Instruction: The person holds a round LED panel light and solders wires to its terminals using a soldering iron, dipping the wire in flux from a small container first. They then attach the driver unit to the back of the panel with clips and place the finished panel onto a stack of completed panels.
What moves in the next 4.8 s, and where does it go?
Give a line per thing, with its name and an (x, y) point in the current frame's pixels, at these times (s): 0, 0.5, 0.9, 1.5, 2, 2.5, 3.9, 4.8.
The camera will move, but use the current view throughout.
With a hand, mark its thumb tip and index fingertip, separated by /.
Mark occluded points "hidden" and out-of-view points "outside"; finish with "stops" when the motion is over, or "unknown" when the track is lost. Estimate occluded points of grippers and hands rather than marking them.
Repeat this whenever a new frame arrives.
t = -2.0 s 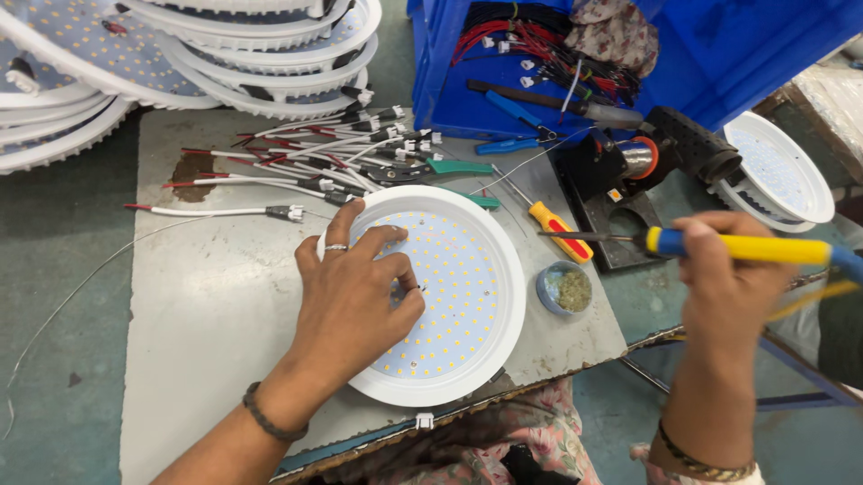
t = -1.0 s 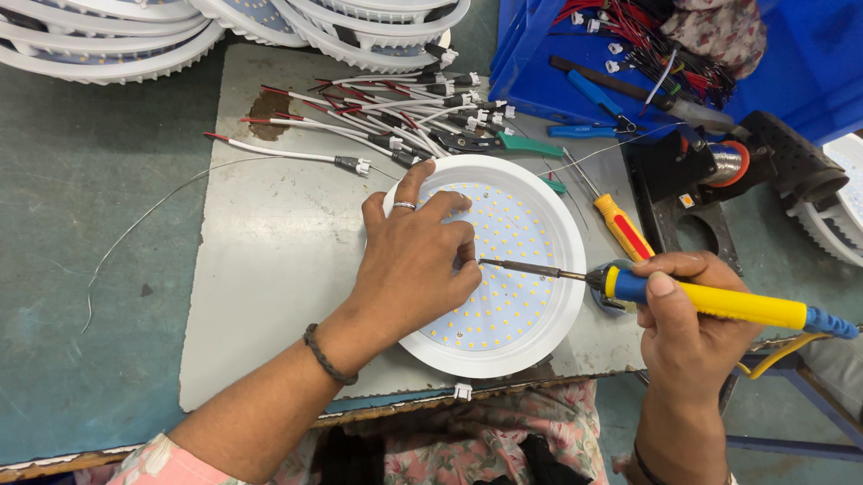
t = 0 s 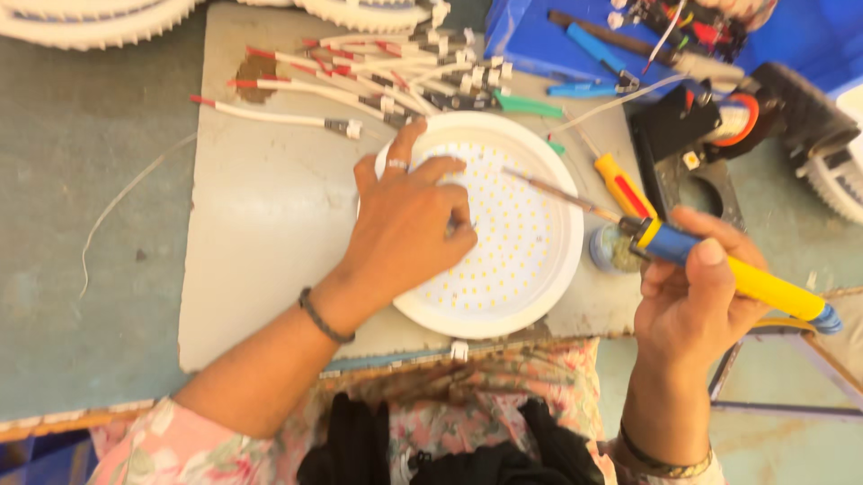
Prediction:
yellow and blue soldering iron: (681, 251) (701, 261) (691, 259) (678, 259) (544, 272) (536, 267) (691, 234) (598, 232)
round white LED panel light: (472, 224) (471, 222) (471, 222) (357, 231) (455, 254) (449, 248) (469, 246) (472, 261)
small round flux container: (615, 248) (615, 248) (615, 248) (615, 248) (615, 248) (615, 248) (615, 248) (527, 269)
left hand: (457, 230)/(449, 231) (475, 350)/(466, 279) (432, 321)/(401, 269) (272, 169)/(269, 104) (419, 250)/(446, 239) (435, 245)/(433, 224) (452, 265)/(455, 266) (462, 273)/(464, 271)
right hand: (714, 248)/(687, 231) (736, 269)/(711, 242) (723, 266)/(698, 241) (686, 286)/(688, 241) (529, 300)/(536, 271) (532, 289)/(527, 257) (598, 267)/(680, 228) (520, 304)/(586, 243)

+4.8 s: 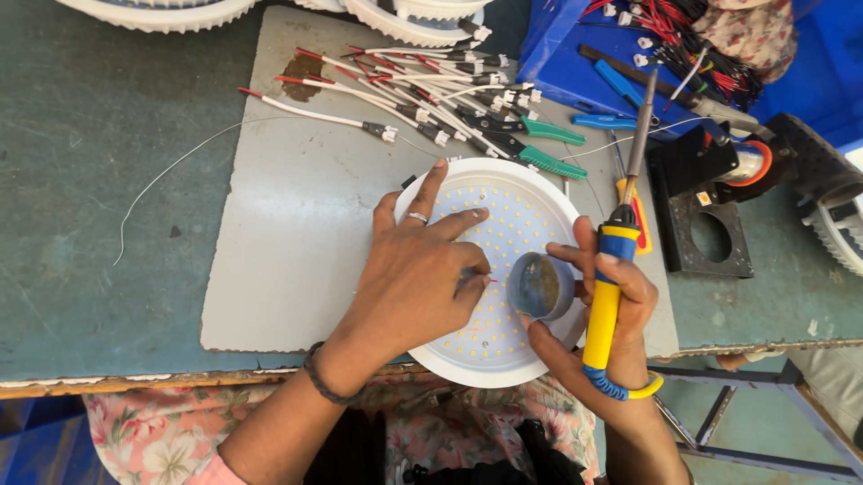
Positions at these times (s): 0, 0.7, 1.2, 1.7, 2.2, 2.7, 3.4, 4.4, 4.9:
yellow and blue soldering iron: (614, 256) (612, 253) (610, 253) (595, 264) (661, 265) (731, 262) (707, 336) (676, 331) (667, 330)
small round flux container: (541, 286) (533, 282) (532, 283) (526, 295) (570, 283) (639, 262) (623, 283) stops
left hand: (475, 283)/(477, 282) (481, 284)/(479, 281) (479, 283)/(477, 280) (477, 277)/(473, 274) (474, 273)/(465, 280) stops
right hand: (529, 320)/(602, 264) (520, 318)/(596, 263) (521, 320)/(593, 262) (516, 332)/(578, 280) (555, 322)/(648, 276) (618, 284)/(720, 261) (734, 356)/(726, 327) (691, 326)/(677, 320) (680, 325)/(667, 319)

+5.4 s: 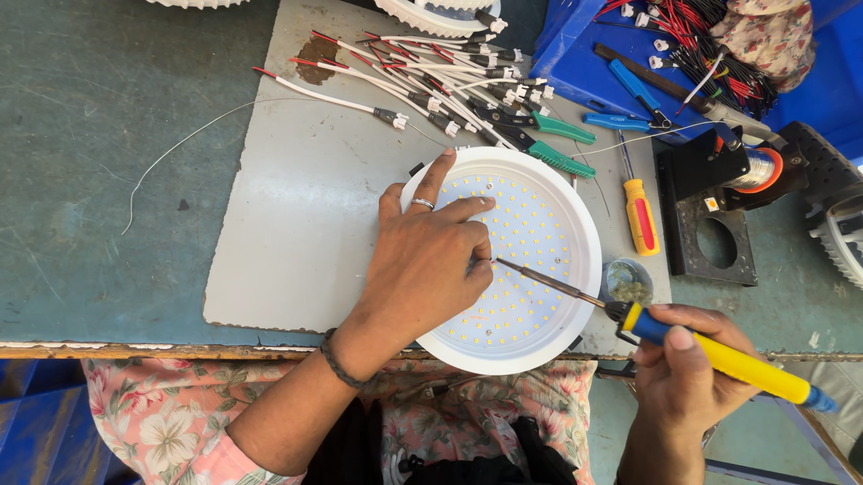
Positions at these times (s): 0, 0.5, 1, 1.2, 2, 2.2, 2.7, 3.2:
yellow and blue soldering iron: (669, 335) (669, 338) (673, 348) (681, 350) (682, 343) (683, 332) (671, 315) (694, 334)
right hand: (686, 333)/(673, 325) (685, 332)/(673, 327) (681, 346)/(672, 333) (692, 350)/(683, 337) (696, 343)/(680, 330) (702, 334)/(685, 324) (692, 319)/(669, 312) (711, 340)/(691, 329)

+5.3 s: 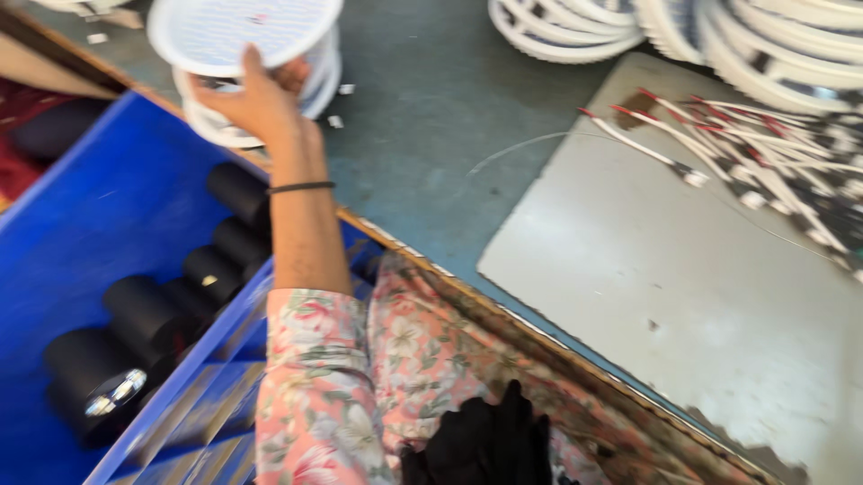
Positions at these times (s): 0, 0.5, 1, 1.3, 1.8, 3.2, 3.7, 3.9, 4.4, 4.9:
round white LED panel light: (245, 16) (257, 41) hidden hidden hidden hidden hidden hidden hidden hidden
round white LED panel light: hidden hidden hidden outside hidden outside outside outside outside (618, 245)
left hand: (228, 20)/(153, 37) (243, 71)/(231, 60) (409, 128)/(384, 98) (614, 278)/(613, 262) (588, 477)/(587, 475) (586, 265)/(605, 277) (623, 273)/(625, 276) (659, 283)/(658, 279) (781, 456)/outside (600, 329)/(590, 264)

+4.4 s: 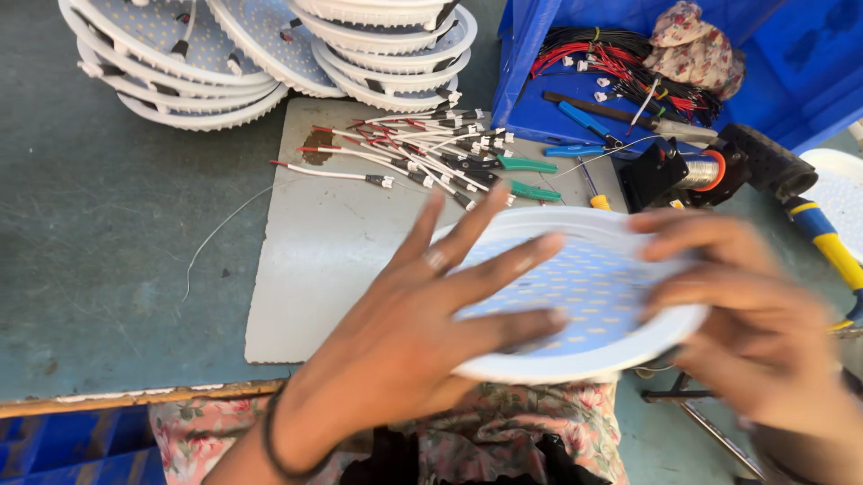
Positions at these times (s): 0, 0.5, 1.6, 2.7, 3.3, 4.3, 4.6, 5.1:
round white LED panel light: (566, 292) (353, 265) (440, 234) (421, 254) (422, 270) (451, 242) (436, 235) (384, 279)
yellow and red screwdriver: (599, 202) (599, 202) (687, 265) (547, 326) (538, 319) (569, 300) (615, 261) (618, 243)
left hand: (509, 355)/(579, 316) (382, 340)/(341, 293) (435, 324)/(425, 307) (428, 331)/(421, 312) (427, 350)/(418, 355) (428, 330)/(433, 317) (420, 335)/(414, 315) (392, 357)/(376, 333)
right hand: (658, 354)/(658, 318) (648, 249)/(659, 242) (686, 270)/(686, 236) (554, 346)/(531, 300) (544, 348)/(496, 297) (545, 310)/(511, 278) (617, 283)/(585, 250) (566, 232)/(571, 220)

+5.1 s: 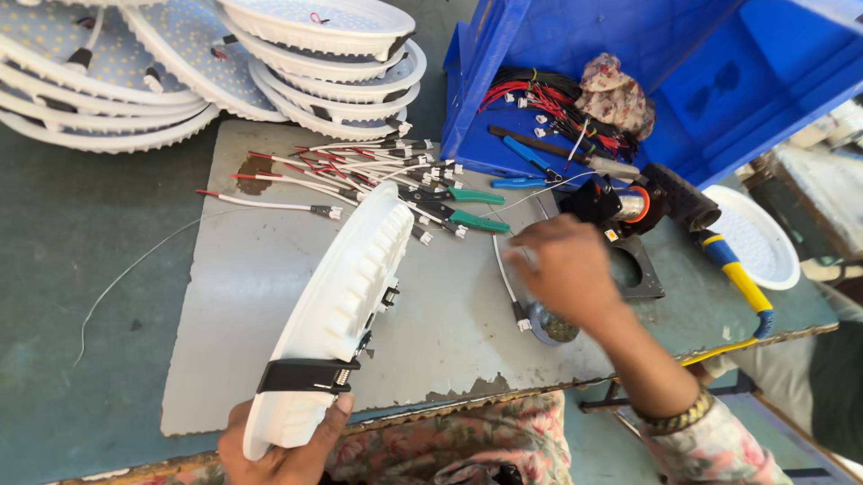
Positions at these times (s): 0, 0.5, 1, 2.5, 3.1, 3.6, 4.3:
round white LED panel light: (330, 317) (322, 330) (344, 327) (366, 293) (357, 298) (355, 299) (348, 294)
white cable with connector: (504, 276) (504, 276) (449, 289) (473, 320) (508, 303) (508, 309) (501, 308)
left hand: (340, 404)/(322, 378) (327, 419)/(295, 389) (344, 427)/(333, 389) (380, 379)/(375, 370) (375, 385)/(365, 372) (369, 385)/(359, 370) (362, 384)/(354, 368)
right hand: (514, 261)/(518, 249) (478, 314)/(474, 283) (463, 327)/(453, 299) (428, 317)/(422, 305) (417, 313)/(423, 301) (415, 325)/(418, 308) (418, 317)/(420, 304)

